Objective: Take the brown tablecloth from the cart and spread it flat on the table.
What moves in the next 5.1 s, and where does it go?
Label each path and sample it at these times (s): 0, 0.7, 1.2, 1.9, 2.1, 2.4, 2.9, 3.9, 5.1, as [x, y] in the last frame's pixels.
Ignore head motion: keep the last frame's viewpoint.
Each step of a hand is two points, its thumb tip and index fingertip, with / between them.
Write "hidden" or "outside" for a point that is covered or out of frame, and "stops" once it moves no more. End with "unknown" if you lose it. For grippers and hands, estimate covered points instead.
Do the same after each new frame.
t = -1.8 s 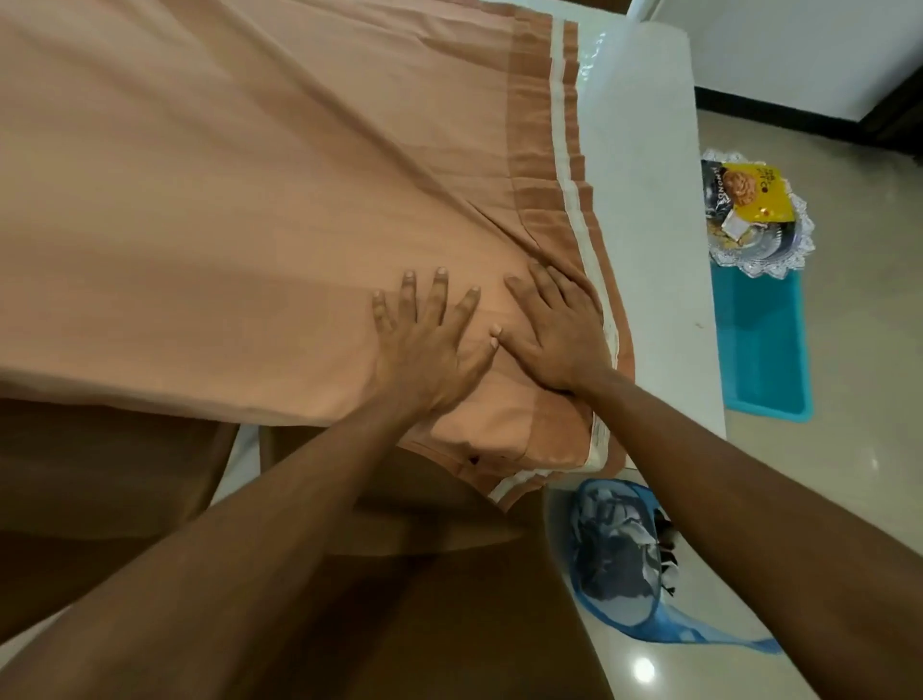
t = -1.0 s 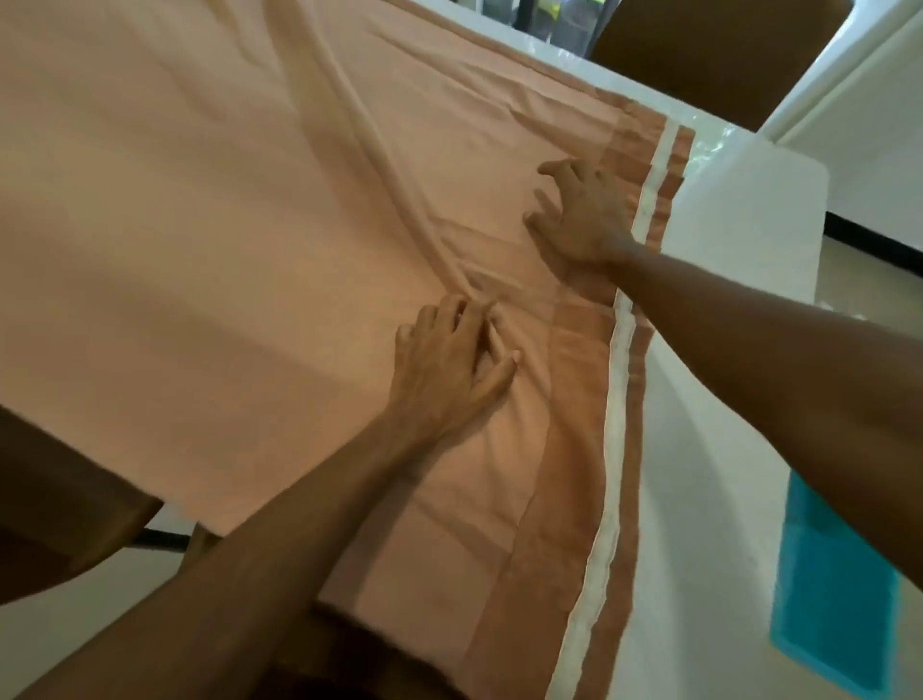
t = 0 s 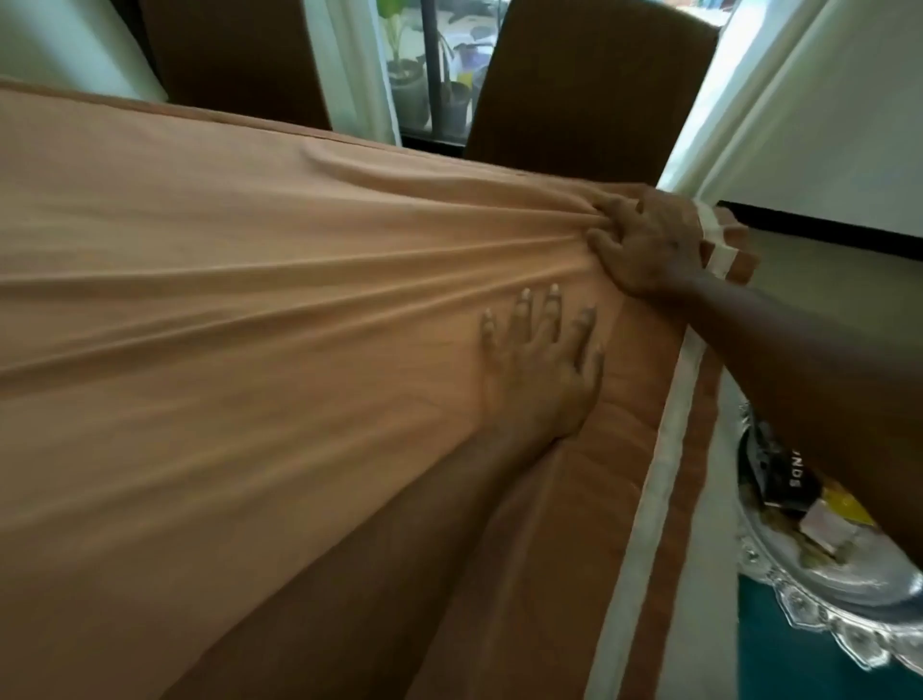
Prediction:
brown tablecloth: [260, 368] [332, 393] [355, 378] [347, 414] [319, 464] [262, 492] [43, 653] outside [39, 668]
left hand: [597, 346]/[589, 303] [690, 398]/[679, 351] [721, 450]/[704, 385] [616, 610]/[605, 536] outside/[617, 635] outside/[680, 664] outside outside outside
right hand: [591, 227]/[600, 200] [689, 263]/[709, 219] [646, 265]/[675, 232] [596, 347]/[623, 307] [598, 380]/[626, 335] [628, 387]/[654, 342] outside outside outside

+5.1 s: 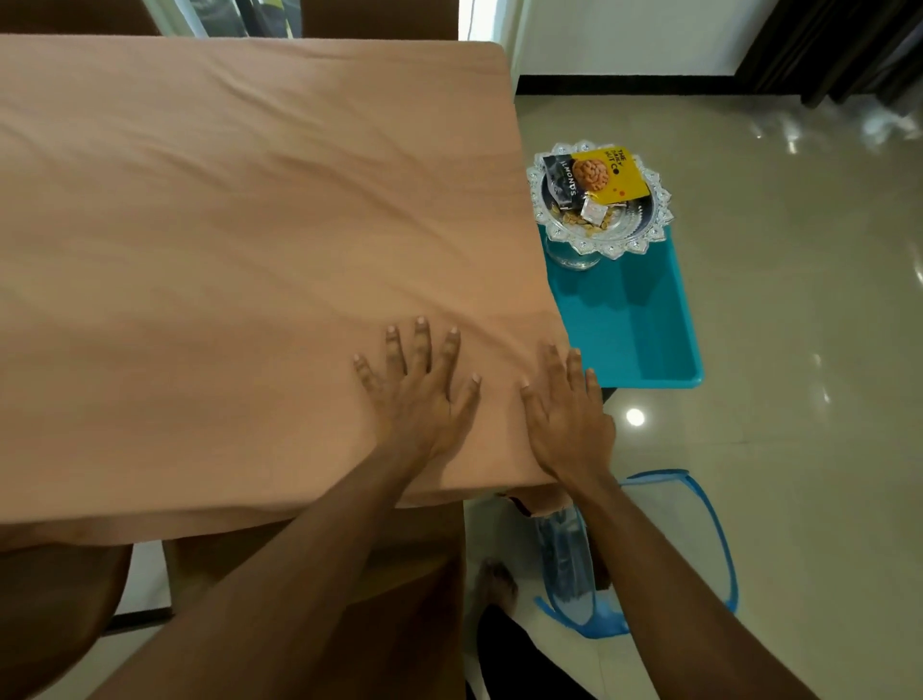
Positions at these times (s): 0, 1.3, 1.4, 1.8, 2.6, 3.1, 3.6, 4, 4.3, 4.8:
brown tablecloth: [202, 245] outside outside outside outside outside outside outside outside outside
left hand: [473, 373]/[447, 325] outside outside outside outside outside outside outside outside outside
right hand: [527, 384]/[552, 345] outside outside outside outside outside outside outside outside outside

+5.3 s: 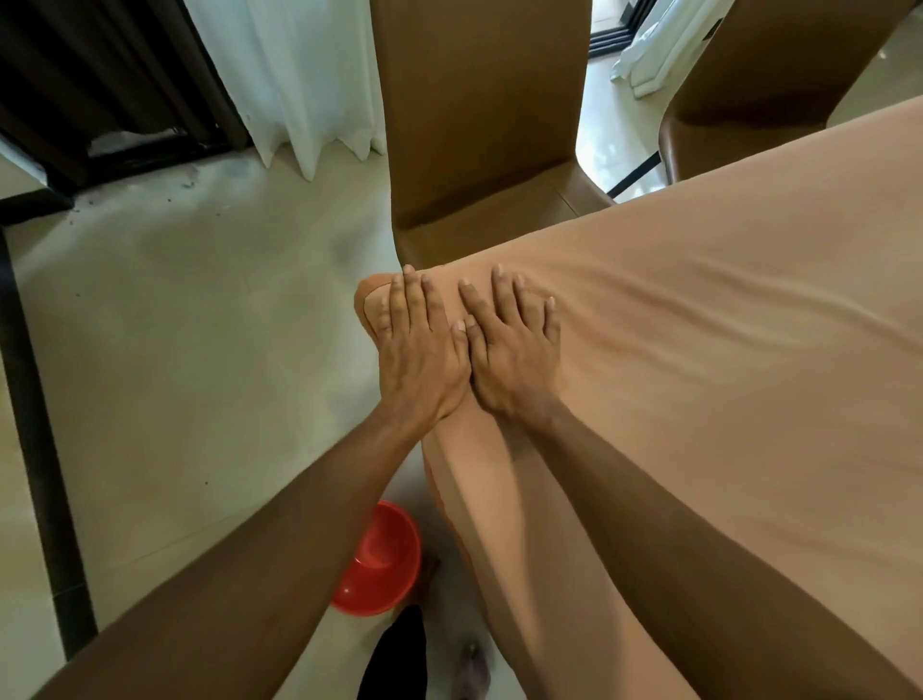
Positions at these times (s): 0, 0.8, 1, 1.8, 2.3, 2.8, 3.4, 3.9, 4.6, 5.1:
brown tablecloth: [736, 368] [766, 369] [793, 384] [888, 471] outside outside outside outside outside outside
left hand: [451, 319]/[420, 280] [441, 260]/[422, 220] [499, 291]/[487, 244] [549, 434]/[557, 379] outside/[769, 638] outside outside outside outside outside
right hand: [471, 319]/[471, 280] [509, 265]/[511, 234] [630, 316]/[655, 292] [708, 499]/[739, 463] outside/[864, 699] outside outside outside outside outside

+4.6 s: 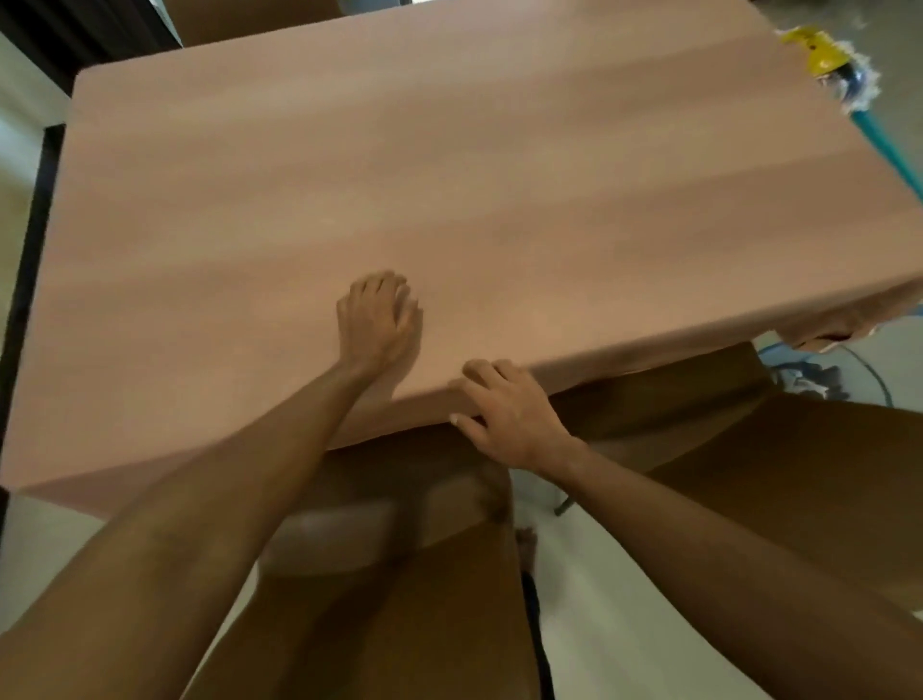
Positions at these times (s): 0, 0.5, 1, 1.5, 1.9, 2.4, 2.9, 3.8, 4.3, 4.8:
brown tablecloth: [447, 188] [470, 172] [585, 143] [689, 110] [644, 124] [632, 127] [610, 91] [634, 91] [689, 107] [760, 117]
left hand: [409, 296]/[401, 282] [546, 248]/[520, 218] [726, 263]/[701, 250] [885, 272]/[844, 239] [778, 207]/[750, 209] [764, 127]/[735, 128] [713, 55]/[679, 45] [731, 81]/[697, 68] [859, 217]/[823, 191] [904, 253]/[881, 258]
right hand: [454, 416]/[452, 382] [581, 264]/[580, 244] [826, 244]/[825, 220] [860, 221]/[852, 200] [881, 199]/[895, 172] [805, 112]/[799, 87] [707, 37]/[694, 21] [729, 61]/[718, 48] [838, 184]/[822, 158] outside/[903, 251]

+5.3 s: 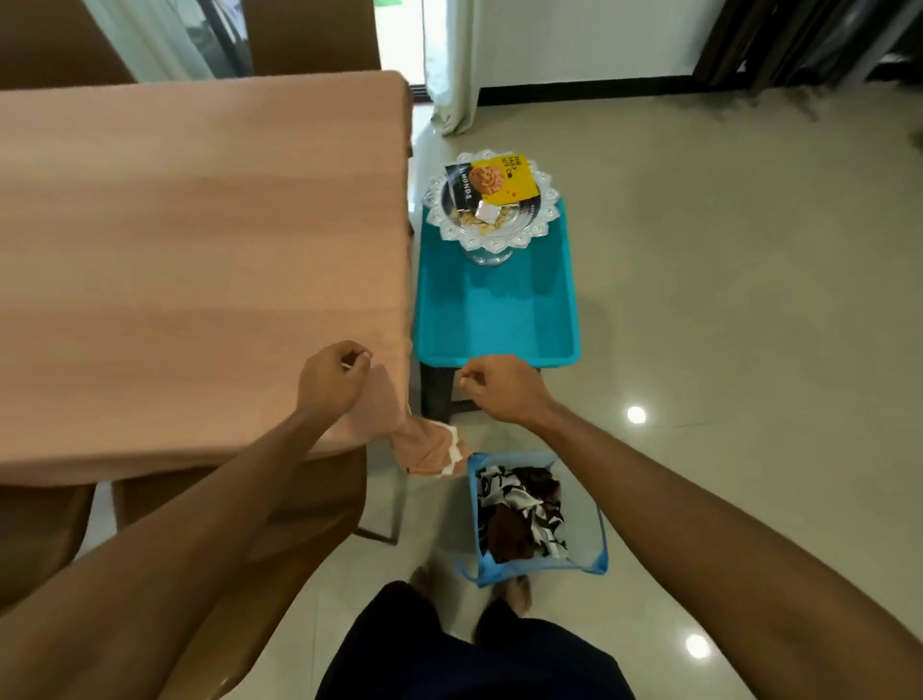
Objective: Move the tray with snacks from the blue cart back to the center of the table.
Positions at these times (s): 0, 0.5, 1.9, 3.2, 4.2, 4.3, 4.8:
ornate silver tray: [492, 201] [492, 201] [512, 199] outside outside outside outside
yellow and black almond packet: [490, 182] [490, 182] [511, 173] outside outside outside outside
small white sachet: [487, 212] [487, 212] [511, 212] outside outside outside outside
golden snack crumbs: [483, 225] [483, 225] [505, 224] outside outside outside outside
left hand: [365, 355]/[369, 357] [439, 222]/[437, 213] [446, 230]/[439, 214] outside outside outside outside
right hand: [465, 377]/[463, 381] [537, 259]/[536, 254] [571, 234]/[592, 224] outside outside/[13, 188] outside/[9, 170] outside/[32, 146]

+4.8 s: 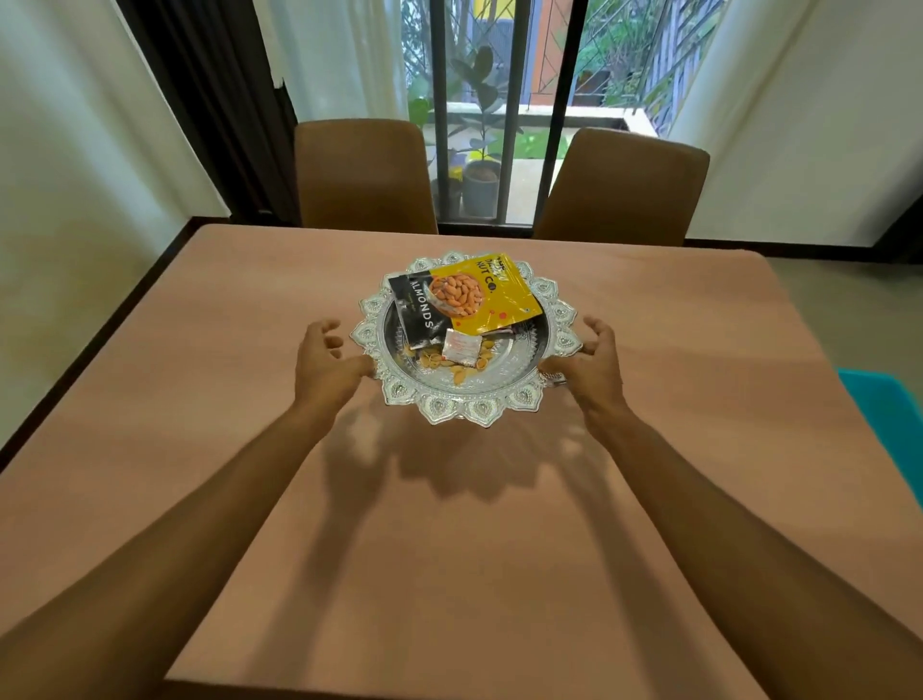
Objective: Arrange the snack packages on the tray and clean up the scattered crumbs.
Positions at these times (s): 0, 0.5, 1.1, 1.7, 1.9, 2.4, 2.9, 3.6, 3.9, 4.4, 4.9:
yellow and black almond packet: [464, 297] [458, 293] [459, 272] [466, 277] [464, 281] [458, 282] [451, 290] [465, 272] [466, 277] [464, 280] [464, 287]
small white sachet: [461, 346] [460, 347] [460, 347] [460, 347] [454, 348] [464, 308] [443, 288] [444, 279] [445, 283] [443, 285] [447, 296]
golden snack crumbs: [457, 367] [447, 357] [447, 357] [447, 357] [447, 357] [447, 357] [447, 357] [432, 355] [416, 364] [439, 372] [455, 377]
left hand: [372, 365]/[347, 329] [432, 338]/[434, 297] [447, 310]/[448, 264] [438, 299]/[450, 272] [437, 303]/[449, 273] [452, 309]/[444, 271] [451, 317]/[448, 281] [431, 294]/[440, 269] [428, 299]/[442, 273] [432, 302]/[440, 275] [432, 314]/[442, 288]
right hand: [542, 363]/[580, 323] [496, 338]/[480, 297] [480, 279]/[478, 266] [473, 329]/[479, 331] [452, 356]/[465, 344] [462, 305]/[466, 315] [462, 279]/[451, 288] [434, 341]/[450, 341] [411, 367]/[407, 359] [435, 341]/[428, 337] [450, 341]/[443, 346]

